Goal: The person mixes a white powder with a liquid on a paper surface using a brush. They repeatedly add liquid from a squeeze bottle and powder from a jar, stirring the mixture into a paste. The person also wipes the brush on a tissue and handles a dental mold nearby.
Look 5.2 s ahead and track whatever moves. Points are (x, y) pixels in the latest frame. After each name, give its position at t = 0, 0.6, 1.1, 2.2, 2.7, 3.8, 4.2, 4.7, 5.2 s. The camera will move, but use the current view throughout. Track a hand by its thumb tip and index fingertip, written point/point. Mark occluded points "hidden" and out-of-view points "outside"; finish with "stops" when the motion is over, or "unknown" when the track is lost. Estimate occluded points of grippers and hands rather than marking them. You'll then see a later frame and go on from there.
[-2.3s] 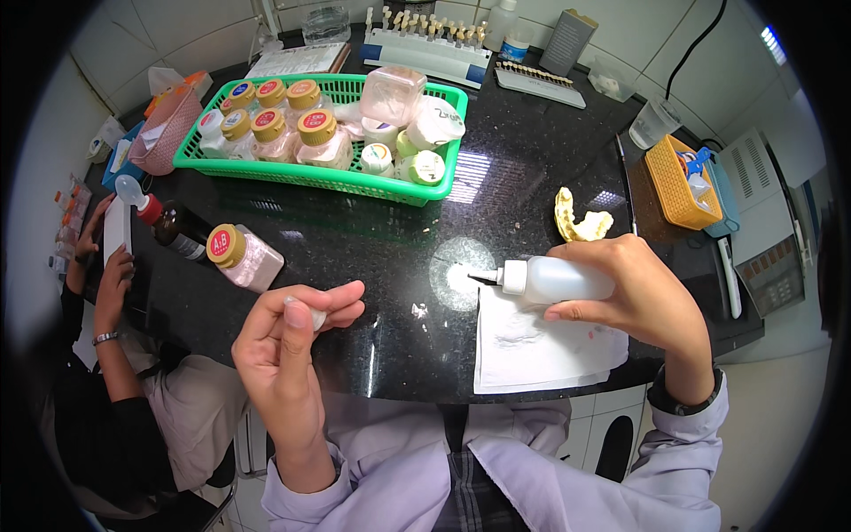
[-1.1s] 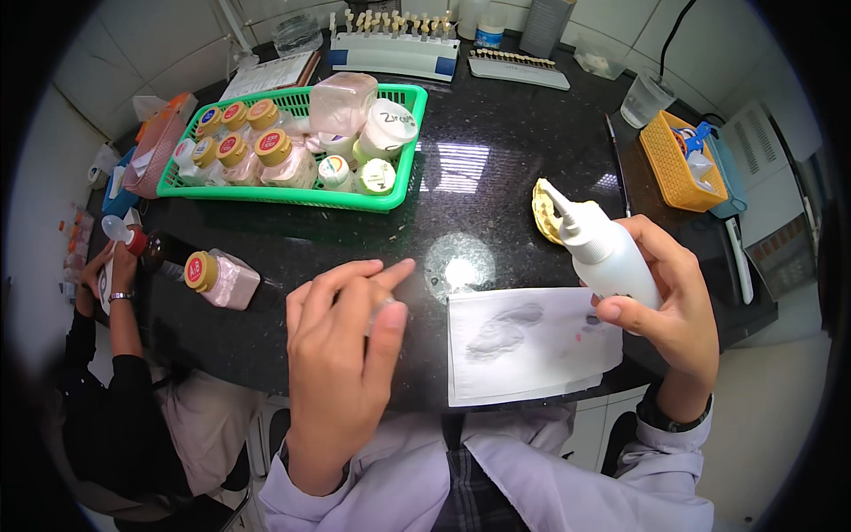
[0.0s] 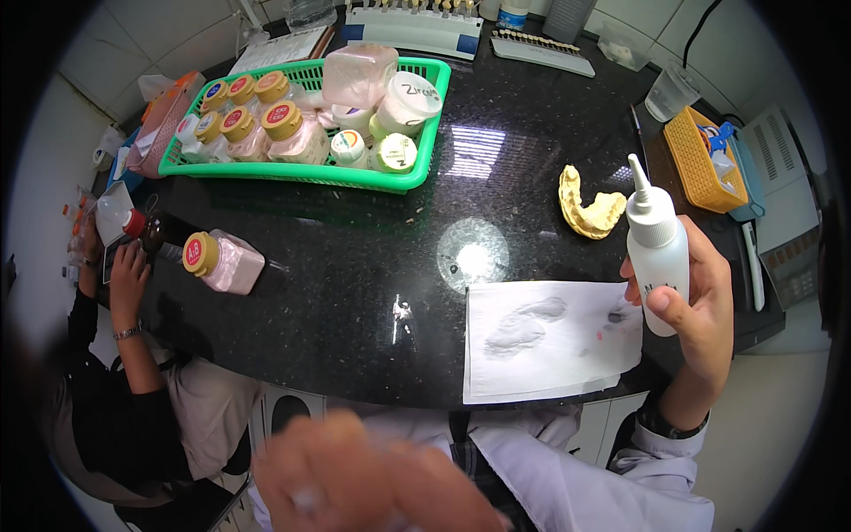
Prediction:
white squeeze bottle with handwritten label: (658, 259) (659, 255) (662, 253) (655, 291) (648, 321) (416, 416) (429, 441) (643, 354) (549, 77)
small translucent nozzle cap: (306, 500) (452, 271) (434, 268) (172, 345) hidden (194, 453) (282, 474) hidden (581, 8)
left hand: (458, 516)/(363, 445) (432, 285)/(415, 296) (412, 289)/(402, 294) (311, 296)/(247, 305) unknown
right hand: (643, 299)/(637, 236) (643, 292)/(637, 233) (650, 288)/(640, 233) (639, 327)/(632, 256) (642, 355)/(630, 271) (399, 453)/(406, 392) (413, 465)/(401, 419) (590, 372)/(585, 265) (536, 90)/(542, 48)

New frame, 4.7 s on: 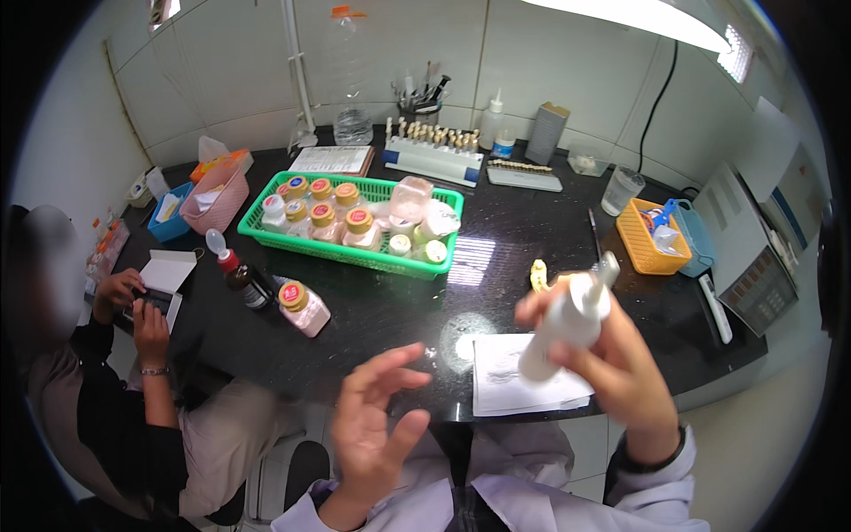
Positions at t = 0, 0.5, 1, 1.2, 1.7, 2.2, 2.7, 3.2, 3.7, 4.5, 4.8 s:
white squeeze bottle with handwritten label: (566, 327) (520, 198) stops
small translucent nozzle cap: (608, 265) (538, 151) stops
plain translucent squeeze bottle: (491, 126) (491, 126) (491, 126) (481, 118) (498, 87) (584, 92) (640, 328) (401, 334) (309, 331) (292, 373) (297, 368)
left hand: (421, 413)/(400, 360) (392, 384)/(384, 398) (374, 372)/(373, 369) (374, 374)/(372, 368) (377, 374)/(375, 368) (367, 368)/(370, 366) (506, 373)/(506, 315) (365, 378)/(403, 296) (251, 336)/(346, 300) (262, 378)/(356, 349) (253, 359)/(360, 345)
right hand: (545, 347)/(536, 302) (512, 208)/(516, 174) (501, 118)/(513, 107) (491, 116)/(503, 110) (506, 77)/(515, 79) (606, 65)/(594, 87) (585, 231)/(586, 256) (564, 351)/(559, 352) (519, 382)/(525, 365) (487, 383)/(494, 351) (486, 383)/(492, 352)

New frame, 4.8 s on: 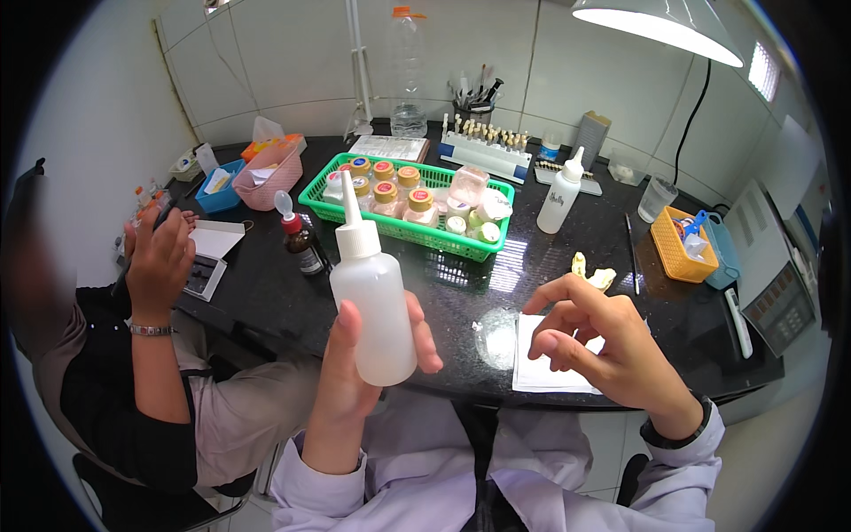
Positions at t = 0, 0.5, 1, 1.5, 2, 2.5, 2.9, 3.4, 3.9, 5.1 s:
white squeeze bottle with handwritten label: (560, 198) (560, 198) (560, 198) (561, 198) (593, 219) (613, 288) (590, 348) (504, 431) (494, 449) (411, 488)
small translucent nozzle cap: (578, 154) (578, 154) (578, 154) (578, 155) (615, 156) (652, 237) (634, 324) (529, 432) (542, 440) (413, 514)
plain translucent squeeze bottle: (372, 306) (427, 318) (430, 322) (427, 340) (420, 282) (427, 247) stops
clear drinking glass: (657, 199) (657, 199) (657, 199) (657, 199) (657, 199) (657, 199) (657, 199) (657, 199) (663, 182) (302, 304)
left hand: (326, 298)/(420, 304) (456, 356)/(412, 287) (462, 364)/(417, 293) (451, 386)/(429, 309) (434, 306)/(403, 262) (407, 281)/(390, 244) (522, 404)/(503, 328) (523, 463)/(523, 412) (499, 472)/(504, 424) (439, 512)/(413, 447)
right hand: (534, 342)/(540, 317) (548, 358)/(549, 346) (601, 249)/(594, 246) (554, 208)/(563, 178) (586, 216)/(581, 190) (594, 318)/(598, 259) (568, 392)/(571, 310) (641, 186)/(672, 164) (656, 172)/(675, 165) (293, 336)/(298, 275)

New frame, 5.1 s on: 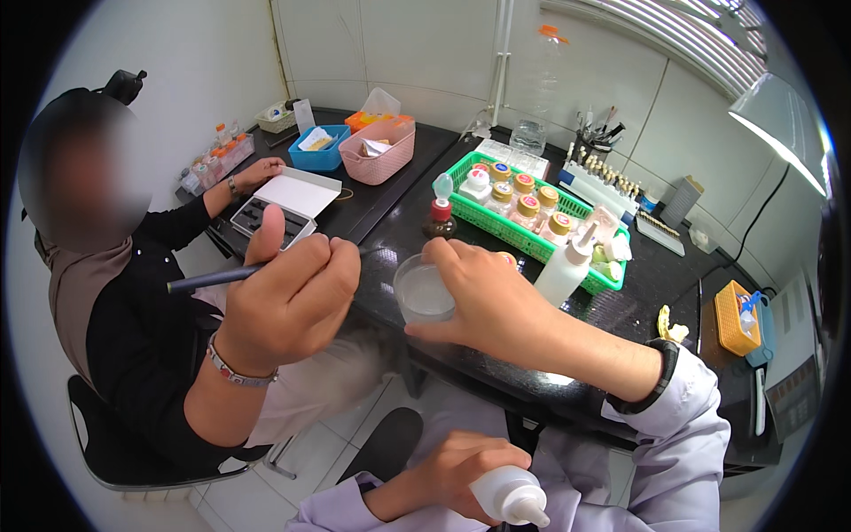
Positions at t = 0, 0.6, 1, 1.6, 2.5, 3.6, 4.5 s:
white squeeze bottle with handwritten label: (505, 493) (504, 472) (509, 464) (517, 515) (563, 491) (640, 400) (617, 398)
small translucent nozzle cap: (537, 516) (543, 487) (552, 476) hidden hidden (526, 482) (524, 475)
clear drinking glass: (425, 293) (424, 261) (431, 255) (408, 245) stops
left hand: (515, 519)/(522, 454) (519, 491)/(515, 438) (521, 486)/(519, 435) (533, 500)/(535, 481) (609, 498)/(577, 494) (551, 495)/(535, 477) (550, 475)/(548, 466)
right hand: (418, 325)/(437, 263) (417, 287)/(435, 227) (465, 292)/(470, 212) (502, 524)/(503, 499) (520, 504)/(522, 488) (618, 417)/(638, 385) (608, 415)/(634, 394)

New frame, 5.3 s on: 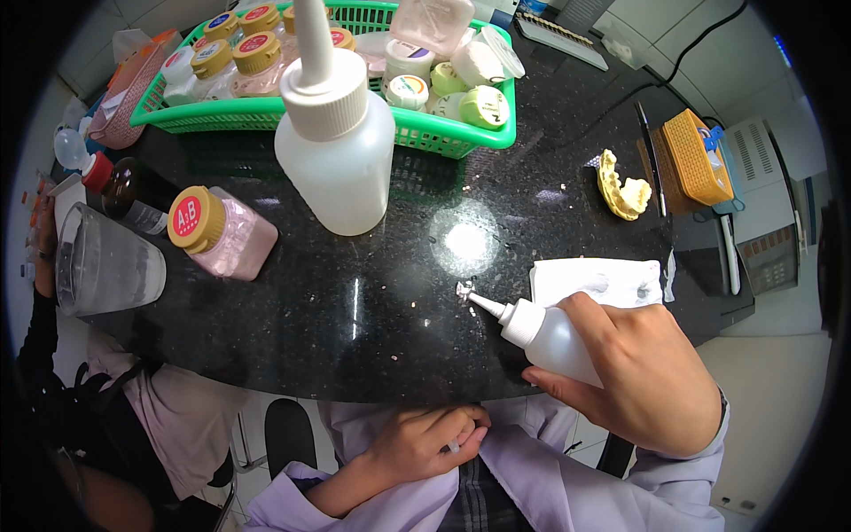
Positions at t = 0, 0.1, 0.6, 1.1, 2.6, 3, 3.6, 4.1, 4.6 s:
white squeeze bottle with handwritten label: (558, 343) (559, 343) (631, 371) (458, 479) (709, 196) (590, 72) stops
small translucent nozzle cap: (452, 446) (452, 445) (430, 462) (400, 512) (767, 92) (626, 19) (649, 15) stops
pink powder jar with gold flip lid: (223, 231) (223, 231) (223, 231) (223, 231) (223, 231) (223, 231) (223, 231) (339, 380) (421, 400)
left hand: (479, 430)/(480, 426) (478, 430)/(480, 426) (465, 454)/(452, 451) outside/(494, 447) outside/(402, 448) (359, 433)/(345, 420) (261, 287)/(169, 237) (377, 380)/(285, 340) (455, 410)/(379, 358)
right hand: (547, 384)/(575, 327) (543, 377)/(586, 335) (580, 444)/(594, 353) (458, 516)/(450, 460) (724, 147)/(676, 90) (580, 45)/(580, 32) (676, 286)/(739, 233) (572, 423)/(589, 362) (553, 15)/(550, 130)

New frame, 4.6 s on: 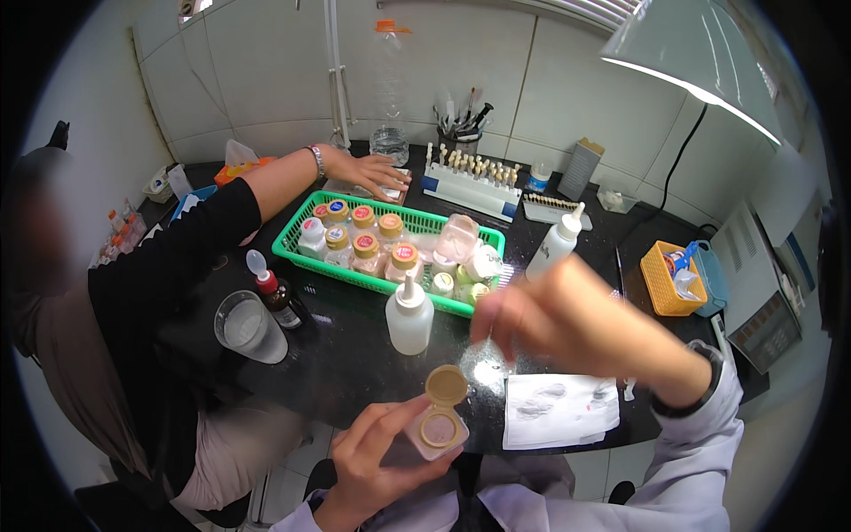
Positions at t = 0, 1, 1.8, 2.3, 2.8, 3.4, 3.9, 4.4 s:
pink powder jar with gold flip lid: (436, 430) (415, 404) (447, 421) (445, 416) (440, 410) (436, 409) (412, 396) (412, 394)
lavender plastic spatula: hidden (461, 97) (546, 432) (532, 418) (529, 410) (522, 406) (546, 389) (528, 405)
left hand: (454, 445)/(421, 401) (439, 425)/(402, 380) (449, 438)/(451, 397) (442, 434)/(444, 395) (434, 428)/(436, 387) (433, 426)/(434, 387) (423, 410)/(407, 368) (423, 409)/(405, 366)
right hand: (481, 286)/(498, 312) (462, 84)/(461, 78) (598, 436)/(606, 425) (581, 407)/(581, 403) (588, 395)/(587, 394) (580, 387)/(578, 386) (596, 377)/(594, 377) (562, 418)/(571, 405)

